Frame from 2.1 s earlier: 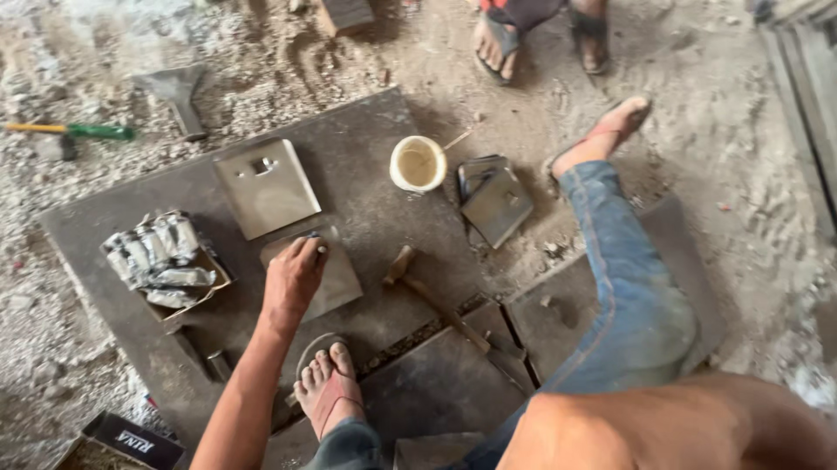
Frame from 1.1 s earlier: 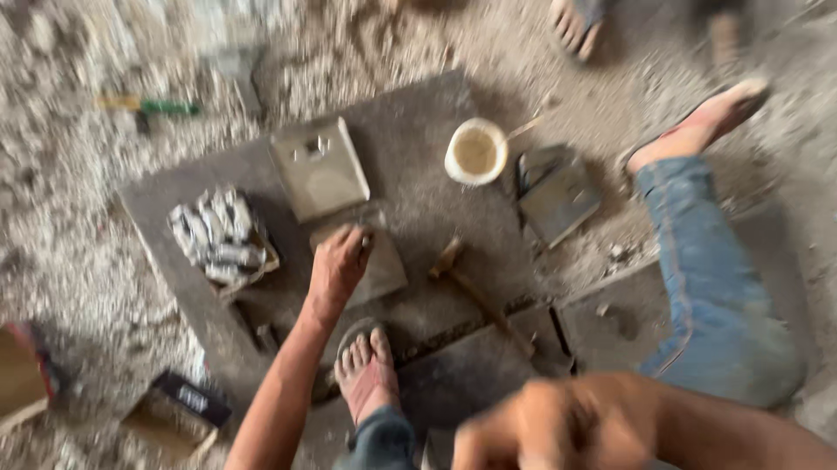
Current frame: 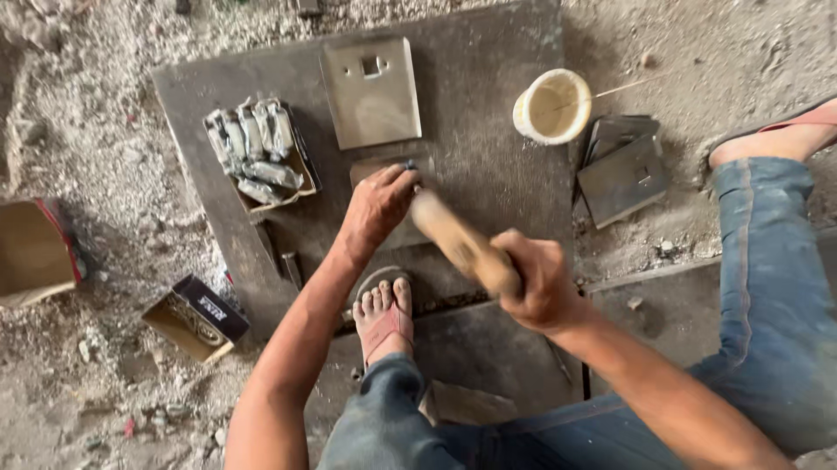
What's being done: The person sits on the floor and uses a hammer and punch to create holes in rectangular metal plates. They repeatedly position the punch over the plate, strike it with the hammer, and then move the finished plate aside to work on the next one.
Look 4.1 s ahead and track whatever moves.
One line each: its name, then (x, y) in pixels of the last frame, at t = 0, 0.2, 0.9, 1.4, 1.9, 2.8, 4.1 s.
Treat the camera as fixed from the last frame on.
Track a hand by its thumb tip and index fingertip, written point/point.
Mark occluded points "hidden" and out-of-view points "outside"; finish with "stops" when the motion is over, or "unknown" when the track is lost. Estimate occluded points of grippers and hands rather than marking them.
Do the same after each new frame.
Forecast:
wooden-handled hammer: (460, 245) (467, 206) (537, 197) stops
slim metal punch: (415, 188) (415, 188) (417, 188) (347, 166) (352, 203) (379, 164) (392, 165)
metal plate with square cutout: (396, 205) (396, 205) (403, 203) (400, 202) (409, 201) (423, 190) (425, 188)
left hand: (405, 190)/(414, 175) (409, 192)/(414, 182) (417, 188)/(415, 181) (356, 167)/(357, 160) (355, 194)/(360, 196) (390, 160)/(384, 157) (408, 166)/(399, 162)
right hand: (473, 241)/(487, 237) (471, 229)/(490, 230) (435, 205)/(444, 190) (428, 200)/(439, 204) (441, 208)/(458, 219) (453, 199)/(471, 212) (452, 197)/(472, 213)

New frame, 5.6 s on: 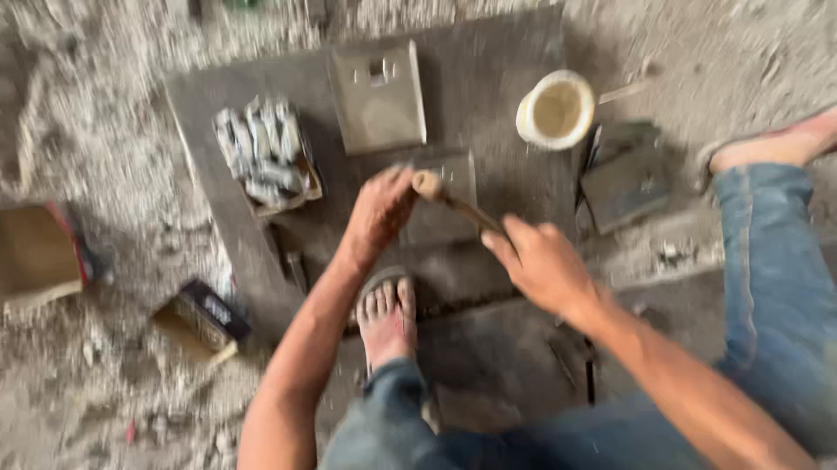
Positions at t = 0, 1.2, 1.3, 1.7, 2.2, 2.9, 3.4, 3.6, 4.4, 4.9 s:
wooden-handled hammer: (463, 209) (536, 212) stops
slim metal punch: hidden (425, 193) (376, 171) (393, 179) (431, 208) (371, 249) (358, 253) (355, 252) stops
metal plate with square cutout: (435, 200) (437, 202) (439, 204) (439, 203) (439, 205) (381, 103) (386, 107) stops
left hand: (416, 191)/(416, 179) (422, 194)/(422, 185) (402, 179)/(402, 169) (402, 177)/(399, 171) (426, 205)/(429, 196) (379, 242)/(376, 246) (371, 255)/(351, 261) stops
right hand: (485, 245)/(506, 246) (471, 215)/(474, 219) (475, 216)/(480, 218) (475, 219)/(480, 223) (471, 223)/(474, 226) (423, 120)/(430, 121) (583, 204)/(586, 205) (632, 207)/(646, 212) (644, 196)/(651, 189) (645, 187)/(662, 184)

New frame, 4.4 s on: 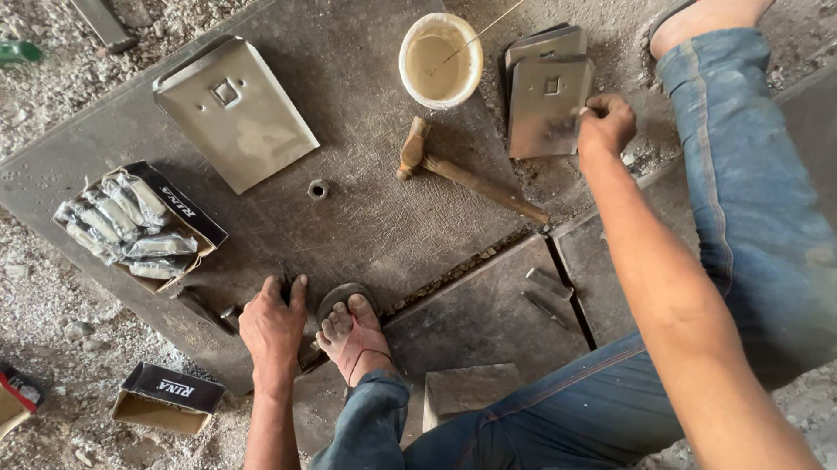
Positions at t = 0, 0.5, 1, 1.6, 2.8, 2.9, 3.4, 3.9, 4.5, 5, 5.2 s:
slim metal punch: (286, 281) (285, 281) (294, 283) hidden hidden hidden (290, 281) (280, 280) (268, 279) (260, 232) (268, 204)
metal plate with square cutout: (549, 107) (557, 105) (581, 127) (342, 243) (304, 217) stops
left hand: (301, 277)/(283, 289) (301, 277)/(282, 288) (301, 276)/(273, 287) (318, 257)/(313, 257) (287, 236)/(277, 236) (285, 235)/(277, 234) (305, 287)/(280, 293) (288, 271)/(267, 262) (279, 283)/(272, 277) (296, 243)/(284, 228) (289, 199)/(286, 198)
right hand: (583, 104)/(588, 95) (581, 94)/(598, 85) (623, 129)/(619, 122) (389, 216)/(401, 215) (334, 179)/(337, 178) stops

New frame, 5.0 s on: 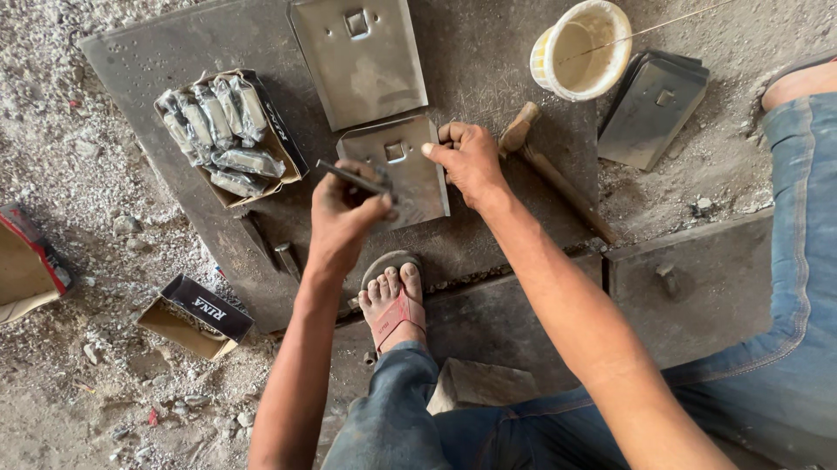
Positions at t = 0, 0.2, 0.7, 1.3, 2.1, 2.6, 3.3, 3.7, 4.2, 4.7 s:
wooden-handled hammer: (551, 172) (551, 172) (551, 172) (539, 161) (473, 198) (479, 190) (535, 149) (547, 157) stops
slim metal punch: (353, 178) (367, 152) (417, 159) (415, 150) hidden hidden (420, 150) (426, 151) (375, 162) (339, 202)
left hand: (385, 198)/(375, 180) (389, 153)/(384, 151) (419, 155)/(413, 147) (425, 149)/(414, 144) (419, 152)/(414, 145) (415, 154)/(414, 145) (424, 155)/(415, 147) (419, 157)/(416, 146) (383, 158)/(376, 150) (343, 187)/(351, 194)
right hand: (425, 148)/(429, 149) (424, 149)/(428, 149) (422, 147)/(428, 149) (539, 183)/(558, 179) (498, 222)/(500, 203) (487, 226)/(508, 227) (517, 168)/(538, 147) (434, 157)/(435, 156) (427, 162)/(442, 168) (423, 165)/(442, 173)

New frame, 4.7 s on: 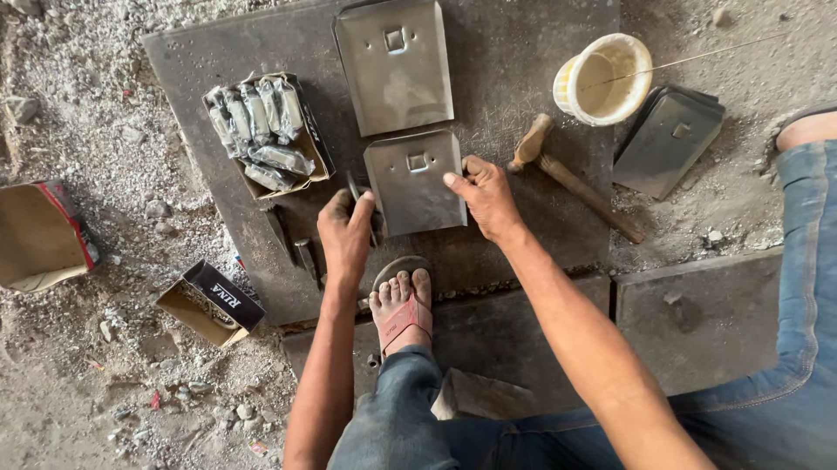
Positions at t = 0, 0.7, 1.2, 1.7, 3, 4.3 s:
wooden-handled hammer: (566, 179) (566, 179) (566, 179) (566, 179) (566, 179) (594, 252)
slim metal punch: (361, 206) (404, 202) (392, 171) (391, 168) (414, 159) (443, 161)
metal plate with square cutout: (417, 183) (466, 215) (454, 183) (454, 178) stops
left hand: (367, 192)/(373, 200) (419, 208)/(415, 216) (408, 175)/(407, 185) (405, 173)/(405, 182) (434, 159)/(429, 149) (445, 161)/(440, 153)
right hand: (444, 177)/(462, 187) (495, 218)/(496, 219) (482, 185)/(490, 189) (481, 180)/(493, 189) (480, 180)/(504, 192) (552, 260)/(552, 247)

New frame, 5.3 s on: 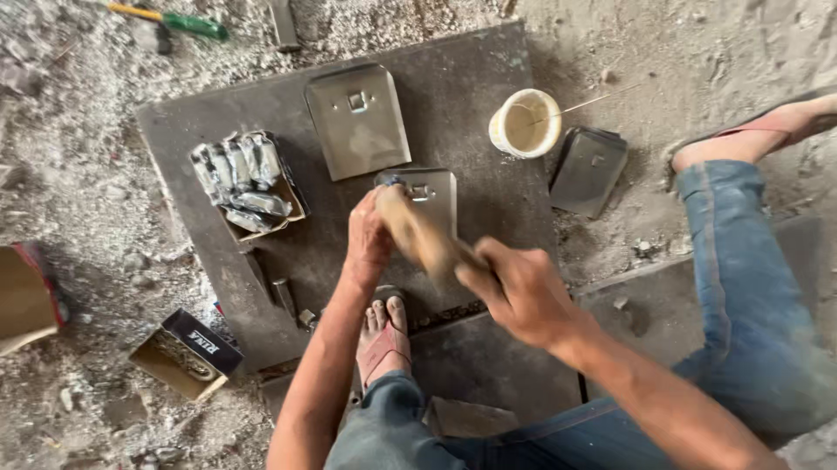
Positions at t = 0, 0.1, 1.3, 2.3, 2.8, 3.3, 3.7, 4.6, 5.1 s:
wooden-handled hammer: (429, 243) (450, 281) (525, 229) stops
slim metal punch: (402, 199) (402, 199) (389, 197) (337, 266) (343, 266) (343, 269) (335, 266) stops
metal plate with square cutout: (421, 209) (421, 209) (417, 214) (387, 151) (357, 118) stops
left hand: (402, 208)/(402, 191) (402, 206)/(403, 191) (398, 196)/(394, 187) (324, 249)/(333, 252) (332, 250)/(339, 260) (328, 251)/(334, 260) (326, 249)/(328, 259) stops
right hand: (464, 265)/(477, 263) (463, 268)/(477, 268) (440, 222)/(451, 229) (419, 164)/(428, 172) (395, 131)/(405, 118) (576, 202)/(591, 198) (550, 178)/(619, 170) (594, 187)/(621, 179) (601, 187)/(610, 179)

